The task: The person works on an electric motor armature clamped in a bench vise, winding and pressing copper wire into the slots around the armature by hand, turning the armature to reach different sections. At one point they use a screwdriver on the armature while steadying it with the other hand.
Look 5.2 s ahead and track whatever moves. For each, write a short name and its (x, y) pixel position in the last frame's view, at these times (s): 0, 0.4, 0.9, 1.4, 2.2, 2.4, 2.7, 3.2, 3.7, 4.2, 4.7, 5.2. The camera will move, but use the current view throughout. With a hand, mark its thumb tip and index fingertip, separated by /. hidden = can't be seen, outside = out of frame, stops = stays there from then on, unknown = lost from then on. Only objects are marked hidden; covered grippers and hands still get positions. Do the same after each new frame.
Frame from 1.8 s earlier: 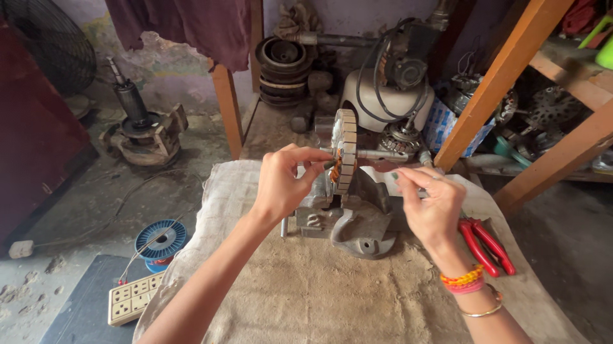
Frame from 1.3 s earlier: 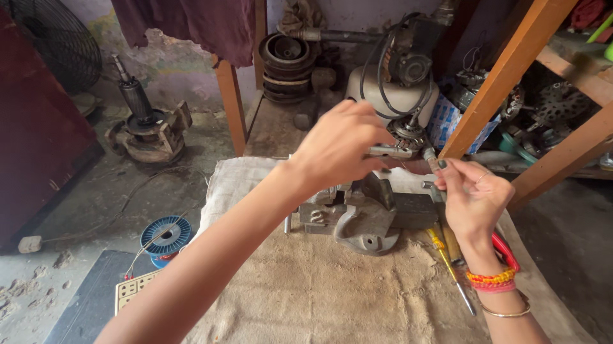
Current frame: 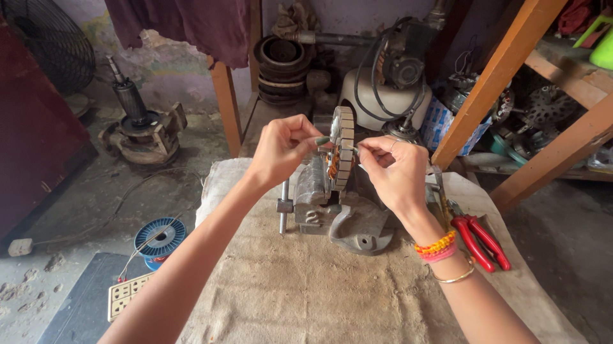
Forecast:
thin copper wire: (343, 146) (346, 159) (374, 160) (402, 150) (361, 137) (351, 133) (346, 140) (340, 163) (366, 161) (368, 161) (381, 161) (421, 150)
left hand: (315, 143)/(317, 143) (317, 151)/(318, 148) (319, 158)/(331, 146) (371, 151)/(371, 141) (342, 127)/(346, 126) (329, 125)/(334, 126) (322, 135)/(324, 136) (317, 152)/(317, 147) (323, 160)/(328, 152) (321, 159)/(326, 151) (317, 155)/(326, 144) (378, 154)/(382, 147)
right hand: (362, 148)/(358, 141) (359, 175)/(356, 158) (398, 166)/(394, 160) (422, 156)/(421, 148) (370, 146)/(366, 140) (367, 142)/(363, 137) (364, 146)/(361, 140) (356, 183)/(351, 166) (391, 165)/(385, 153) (391, 167)/(386, 160) (419, 166)/(413, 157) (452, 156)/(450, 147)

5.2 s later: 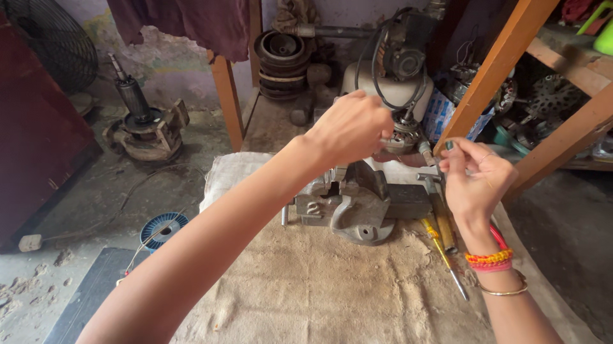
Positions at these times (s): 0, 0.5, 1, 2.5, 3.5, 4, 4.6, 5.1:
thin copper wire: (421, 141) (368, 123) (350, 127) (381, 156) (375, 109) (347, 127) (359, 138) (357, 144)
left hand: (378, 145)/(382, 139) (363, 113)/(372, 104) (327, 118)/(333, 119) (322, 133)/(323, 122) (343, 113)/(348, 104) (324, 124)/(327, 124) (317, 127)/(322, 124) (316, 134)/(318, 131)
right hand: (454, 147)/(451, 138) (362, 134)/(362, 129) (365, 135)/(362, 130) (411, 164)/(404, 161) (358, 126)/(355, 125) (356, 139)/(354, 124) (378, 142)/(373, 129) (374, 147)/(368, 140)

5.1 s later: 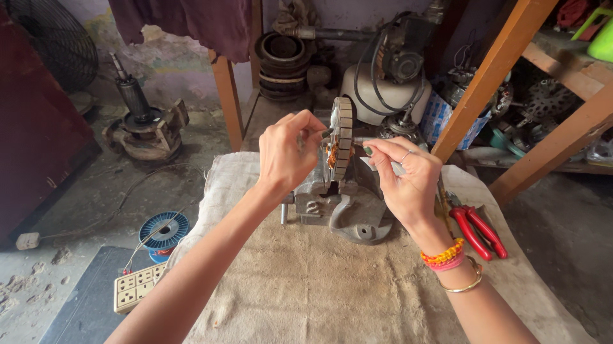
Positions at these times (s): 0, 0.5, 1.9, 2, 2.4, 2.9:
thin copper wire: (356, 144) (353, 152) (374, 158) (366, 165) (353, 162) (366, 162)
left hand: (316, 134)/(318, 132) (311, 145)/(313, 142) (325, 143)/(330, 122) (324, 142)/(328, 129) (319, 149)/(325, 129) (323, 148)/(332, 128)
right hand: (373, 147)/(367, 141) (368, 158)/(363, 149) (401, 168)/(396, 161) (387, 178)/(382, 173) (367, 178)/(359, 174) (383, 172)/(378, 166)

